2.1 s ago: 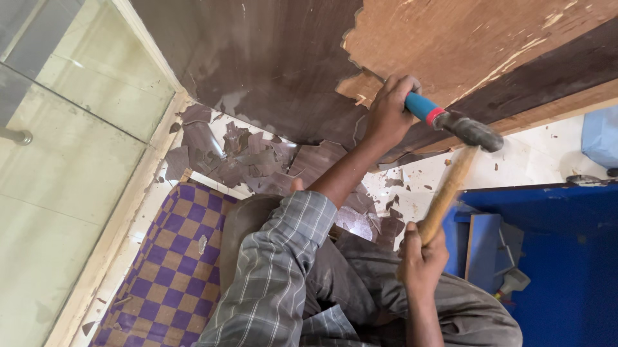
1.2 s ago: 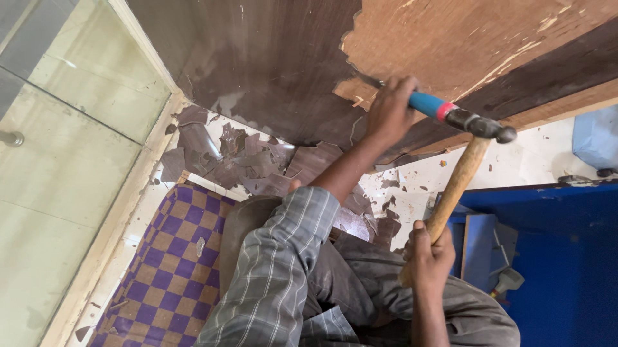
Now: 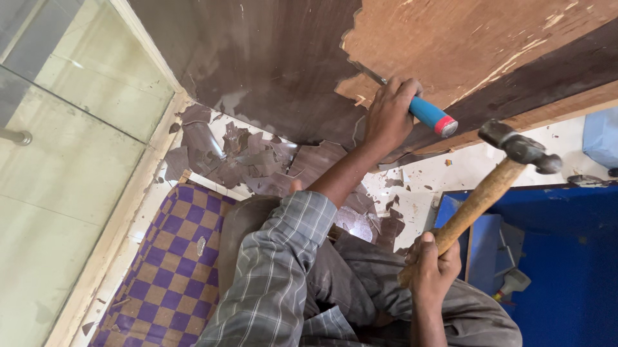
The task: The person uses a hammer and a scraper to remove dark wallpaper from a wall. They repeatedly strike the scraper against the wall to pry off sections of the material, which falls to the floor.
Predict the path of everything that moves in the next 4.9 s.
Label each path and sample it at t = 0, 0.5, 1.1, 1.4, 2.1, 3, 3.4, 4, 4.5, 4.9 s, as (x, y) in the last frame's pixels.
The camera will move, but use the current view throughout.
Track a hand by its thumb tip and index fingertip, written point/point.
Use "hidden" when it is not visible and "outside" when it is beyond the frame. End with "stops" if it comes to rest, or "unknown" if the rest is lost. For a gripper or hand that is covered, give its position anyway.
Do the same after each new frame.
wooden-handled ball-peen hammer: (485, 195) (460, 186) (485, 203) (459, 184) (489, 206) (529, 210) (548, 251) (545, 283) (548, 260) (533, 235)
scraper with blue and red handle: (413, 104) (411, 103) (411, 101) (410, 96) (382, 90) (406, 96) (407, 96) (403, 92) (395, 90) (402, 91)
left hand: (411, 110)/(418, 94) (409, 106)/(417, 93) (408, 106)/(416, 92) (408, 101)/(415, 87) (382, 94)/(384, 79) (405, 98)/(410, 87) (402, 99)/(410, 87) (399, 95)/(406, 83) (401, 92)/(401, 80) (403, 92)/(406, 84)
right hand: (429, 235)/(428, 239) (419, 230)/(419, 235) (427, 235)/(423, 238) (415, 227)/(415, 231) (433, 235)/(431, 237) (445, 238)/(445, 239) (450, 240)/(439, 241) (450, 256)/(449, 248) (451, 252)/(444, 247) (445, 242)/(436, 244)

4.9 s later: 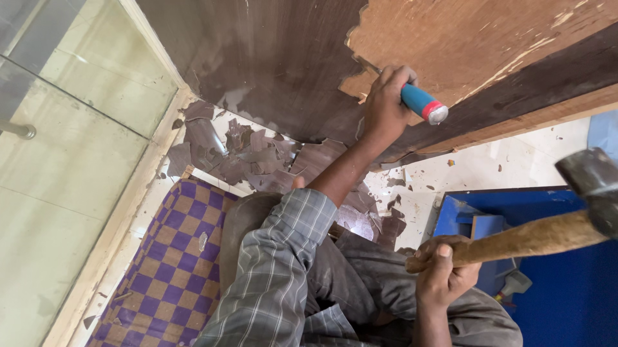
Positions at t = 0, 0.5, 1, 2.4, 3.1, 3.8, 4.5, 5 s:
wooden-handled ball-peen hammer: (536, 238) (516, 216) (459, 176) (503, 198) (526, 203) (523, 200) (449, 165) (493, 179)
left hand: (408, 94)/(411, 85) (405, 89)/(409, 80) (403, 90)/(409, 81) (406, 95)/(412, 83) (408, 86)/(412, 73) (406, 86)/(413, 72) (399, 86)/(404, 74) (405, 88)/(406, 73)
right hand: (447, 244)/(438, 246) (437, 239)/(431, 242) (419, 217)/(423, 226) (436, 229)/(434, 233) (443, 228)/(438, 233) (437, 222)/(434, 226) (407, 207)/(409, 213) (428, 221)/(429, 222)

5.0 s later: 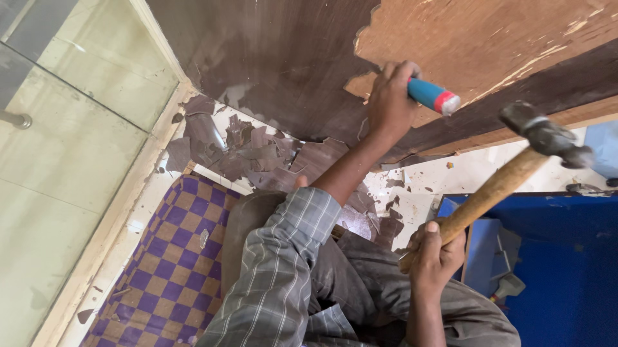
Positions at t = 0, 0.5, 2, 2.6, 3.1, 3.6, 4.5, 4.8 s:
wooden-handled ball-peen hammer: (500, 185) (497, 185) (547, 268) (545, 288) (548, 304) (558, 262) (517, 221) (561, 240)
left hand: (413, 91)/(416, 76) (418, 98)/(423, 86) (412, 93)/(418, 84) (409, 93)/(416, 83) (415, 90)/(416, 82) (417, 90)/(417, 78) stops
right hand: (433, 225)/(434, 226) (434, 225)/(432, 228) (446, 250)/(442, 241) (455, 237)/(452, 233) (489, 259)/(495, 253) (480, 242)/(468, 235) (436, 208)/(443, 211) (475, 223)/(469, 229)

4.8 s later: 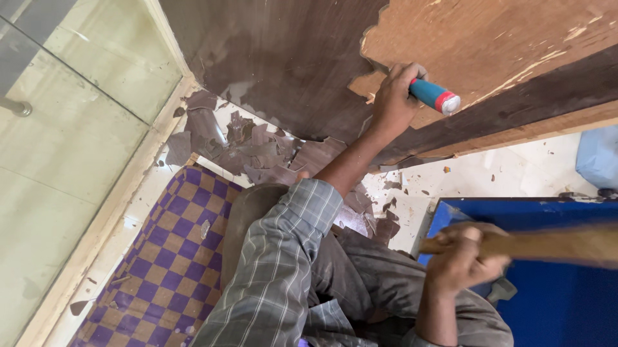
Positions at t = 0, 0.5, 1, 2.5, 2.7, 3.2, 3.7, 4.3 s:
wooden-handled ball-peen hammer: (555, 247) (503, 197) (461, 171) (550, 272) (551, 304) (540, 218) (548, 248) (519, 205)
scraper with blue and red handle: (415, 88) (412, 88) (417, 87) (388, 79) (421, 94) (428, 103) (424, 93) (418, 89)
left hand: (419, 91)/(421, 79) (418, 90)/(421, 80) (419, 89)/(424, 78) (395, 81)/(390, 67) (423, 100)/(424, 85) (430, 110)/(434, 96) (428, 95)/(431, 85) (426, 96)/(424, 81)
right hand: (472, 227)/(465, 232) (439, 220)/(434, 227) (419, 214)/(424, 217) (474, 230)/(477, 233) (501, 248)/(506, 254) (455, 225)/(461, 231) (458, 228)/(462, 228) (449, 222)/(452, 231)

